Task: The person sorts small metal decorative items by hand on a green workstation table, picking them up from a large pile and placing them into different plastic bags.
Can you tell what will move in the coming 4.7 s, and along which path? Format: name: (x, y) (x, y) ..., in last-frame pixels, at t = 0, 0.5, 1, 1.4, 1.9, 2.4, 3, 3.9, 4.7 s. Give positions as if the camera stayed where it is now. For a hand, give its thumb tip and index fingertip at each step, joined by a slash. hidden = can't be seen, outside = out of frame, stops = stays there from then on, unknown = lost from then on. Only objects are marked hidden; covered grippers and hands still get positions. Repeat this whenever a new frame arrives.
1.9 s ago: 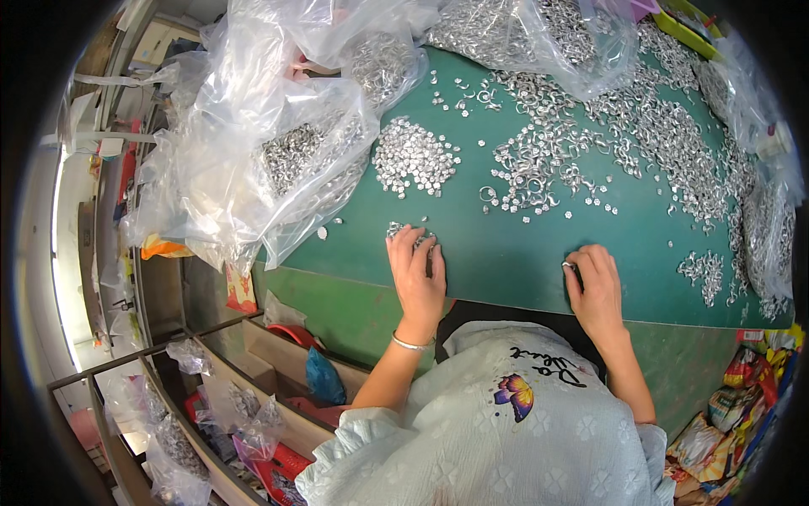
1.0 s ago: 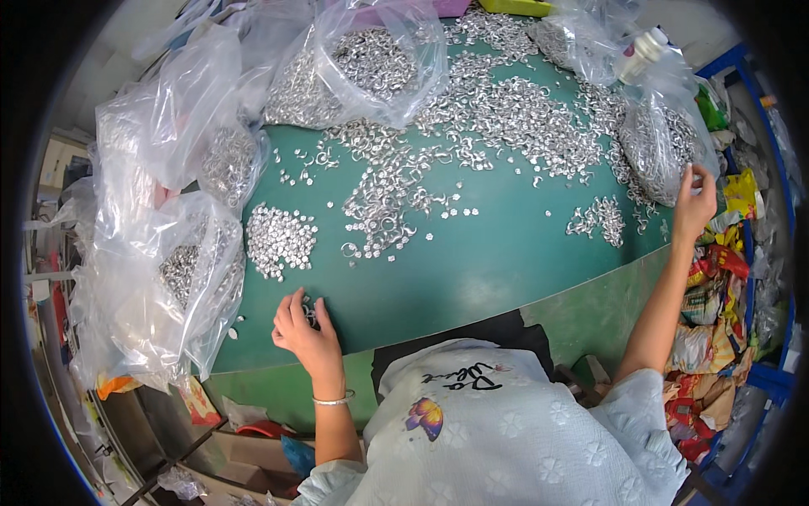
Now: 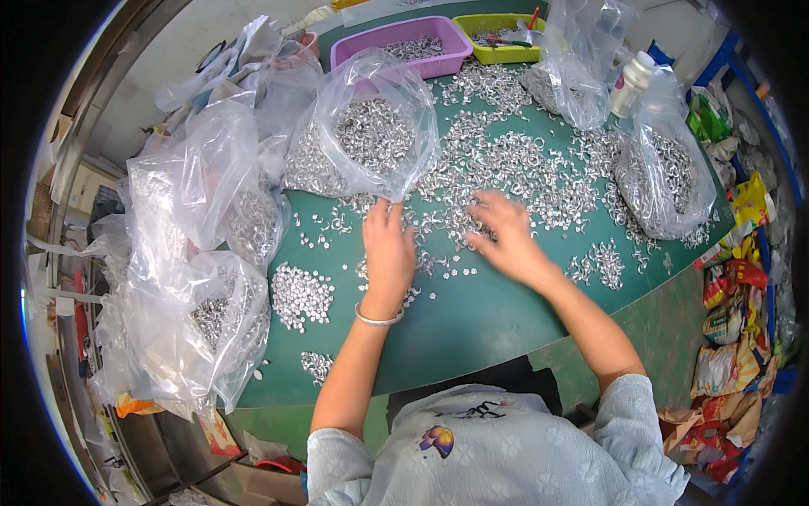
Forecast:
left hand: (414, 226)/(401, 199) (410, 248)/(405, 220) (416, 268)/(402, 235) (417, 212)/(401, 187) (440, 305)/(445, 270) (417, 303)/(419, 283) (409, 297)/(407, 281) (425, 340)/(421, 321) (388, 305)/(380, 293)
right hand: (465, 240)/(467, 209) (470, 288)/(454, 264) (500, 264)/(493, 241) (446, 199)/(446, 168) (492, 289)/(476, 274) (499, 275)/(496, 261) (447, 285)/(445, 274) (436, 287)/(433, 277) (421, 268)/(424, 265)

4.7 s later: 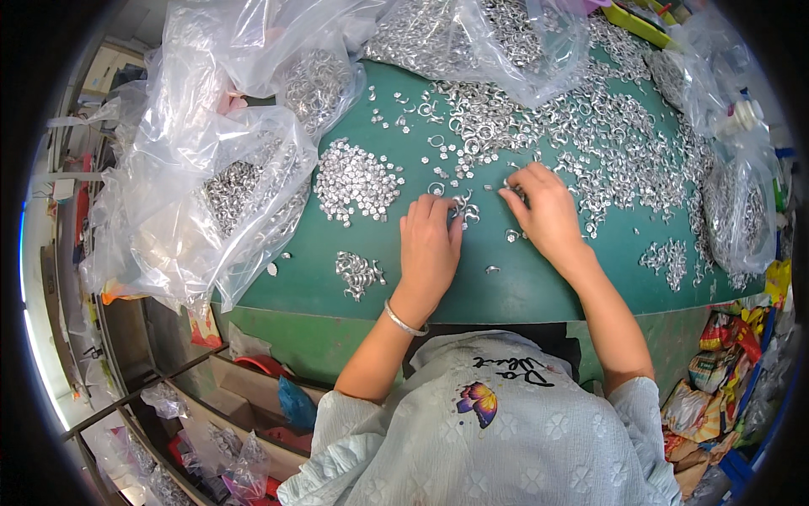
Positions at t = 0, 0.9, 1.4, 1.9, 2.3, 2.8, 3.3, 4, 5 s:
handful of silver metal pieces: (511, 186) (480, 208) (538, 194) (593, 218) hidden hidden hidden hidden hidden
small curved silver piece: (493, 268) (493, 268) (493, 268) (493, 268) (493, 268) (493, 268) (477, 262) hidden hidden
left hand: (455, 221)/(452, 204) (431, 212)/(435, 191) (444, 207)/(443, 198) (542, 233)/(548, 199) (483, 239)/(487, 210) (482, 264)/(483, 235) (476, 269)/(476, 254) (421, 274)/(426, 260) (429, 280)/(423, 261)
right hand: (506, 191)/(510, 189) (490, 218)/(492, 214) (541, 183)/(531, 186) (613, 210)/(603, 201) (759, 222)/(762, 215) (571, 242)/(579, 231) (525, 254)/(529, 242) (575, 242)/(579, 236) (533, 211)/(533, 195)

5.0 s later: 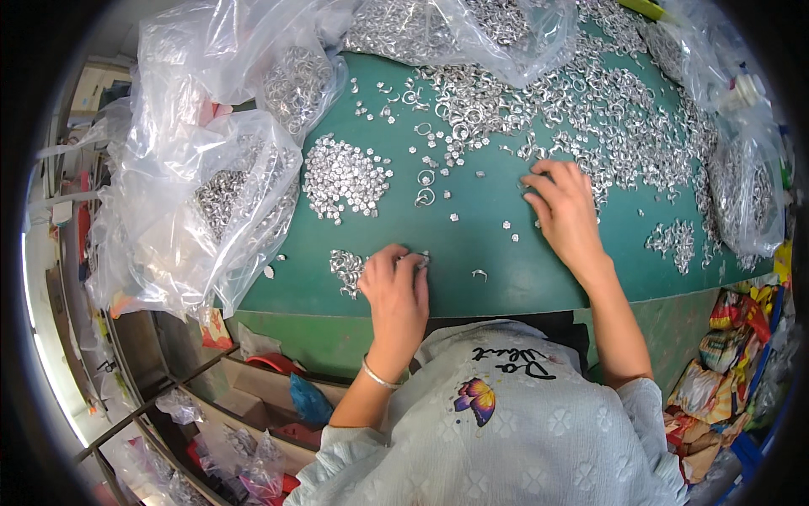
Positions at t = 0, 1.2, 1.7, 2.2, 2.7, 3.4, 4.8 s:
left hand: (425, 274)/(417, 256) (393, 258)/(395, 249) (548, 215)/(565, 190) (504, 211)/(512, 189) (535, 239)/(547, 211) (452, 238)/(457, 209) (437, 210)/(436, 202)
right hand: (529, 196)/(528, 179) (582, 234)/(591, 209) (604, 191)/(609, 170) (579, 228)/(579, 215) (599, 240)/(600, 229) (515, 261)/(520, 215) (479, 177)/(467, 143)

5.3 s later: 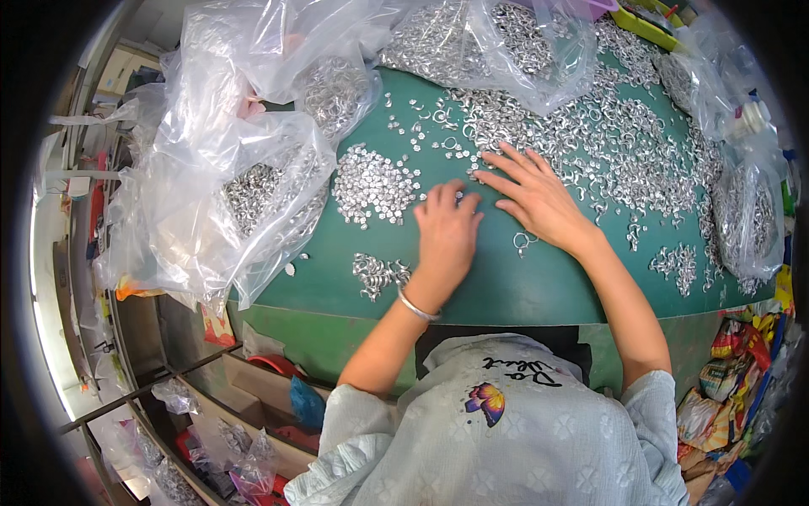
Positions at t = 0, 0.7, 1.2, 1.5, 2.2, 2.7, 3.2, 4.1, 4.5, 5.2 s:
silver metal rings: (522, 242) (543, 243) (543, 240) hidden hidden hidden hidden hidden hidden hidden
left hand: (475, 215)/(478, 197) (519, 263)/(519, 240) (507, 248)/(512, 234) (502, 244)/(508, 232) (524, 232)/(529, 217) (511, 170)/(516, 154) (505, 165)/(509, 148) (530, 182)/(539, 152) (511, 181)/(529, 163) (530, 226)/(557, 206)
right hand: (503, 200)/(483, 174) (547, 248)/(548, 234) (545, 250)/(546, 236) (706, 126)/(704, 124) (591, 186)/(587, 152) (559, 201)/(564, 191) (552, 196)/(556, 192) (742, 264)/(754, 259) (535, 225)/(549, 182) (590, 226)/(598, 213)

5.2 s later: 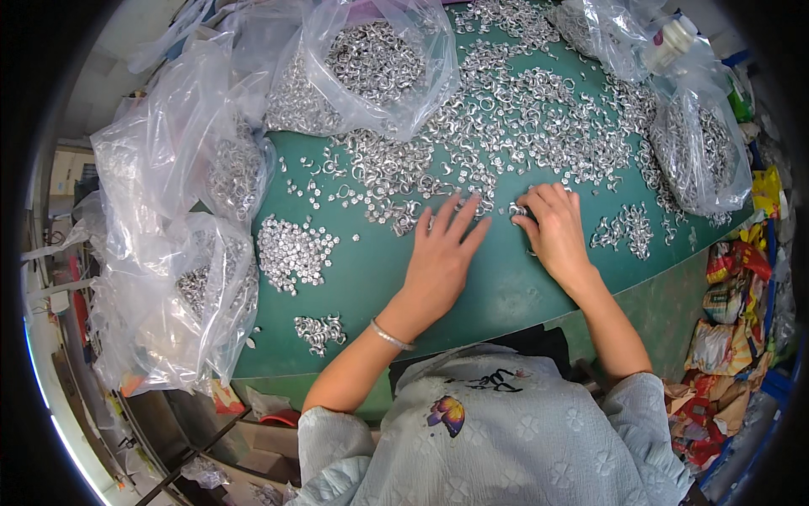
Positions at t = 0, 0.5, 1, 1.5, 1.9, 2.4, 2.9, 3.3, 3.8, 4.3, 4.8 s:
silver half-ring piece: hidden (518, 215) (518, 215) (518, 215) (518, 215) (518, 215) (518, 215) (518, 215) (518, 215) (508, 238) (521, 263)
left hand: (450, 243)/(472, 214) (487, 227)/(502, 203) (500, 238)/(512, 221) (530, 270)/(542, 240) (476, 275)/(489, 255) (513, 274)/(520, 255) (482, 287)/(490, 267) (405, 299)/(405, 286) (456, 270)/(460, 236) (508, 247)/(514, 225) (514, 264)/(518, 247)
right hand: (517, 220)/(521, 205) (530, 219)/(532, 202) (562, 225)/(561, 210) (560, 260)/(559, 249) (543, 260)/(545, 249) (564, 260)/(566, 246) (526, 270)/(532, 250) (585, 251)/(593, 245) (529, 238)/(541, 206) (562, 230)/(565, 213) (543, 262)/(546, 245)

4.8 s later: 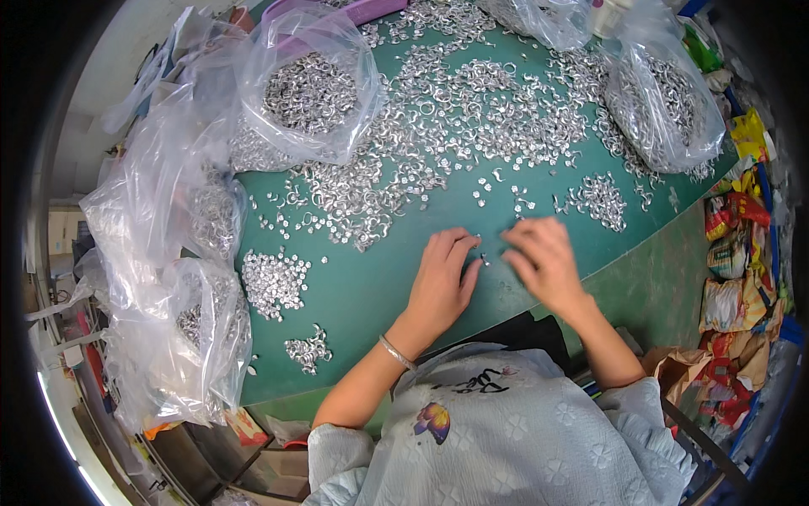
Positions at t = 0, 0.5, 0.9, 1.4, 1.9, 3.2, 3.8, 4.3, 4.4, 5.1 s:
left hand: (479, 261)/(479, 243) (473, 269)/(471, 256) (468, 277)/(474, 265) (487, 280)/(495, 255) (464, 279)/(469, 264) (463, 285)/(466, 270) (450, 289)/(453, 270) (432, 297)/(433, 279) (431, 297)/(432, 281) (411, 299)/(406, 287)
right hand: (510, 253)/(509, 236) (529, 210)/(532, 203) (530, 206)/(531, 200) (522, 227)/(524, 217) (584, 195)/(587, 184) (497, 186)/(496, 180) (335, 103)/(330, 89) (418, 196)/(407, 156) (437, 219)/(416, 186) (470, 209)/(465, 196)

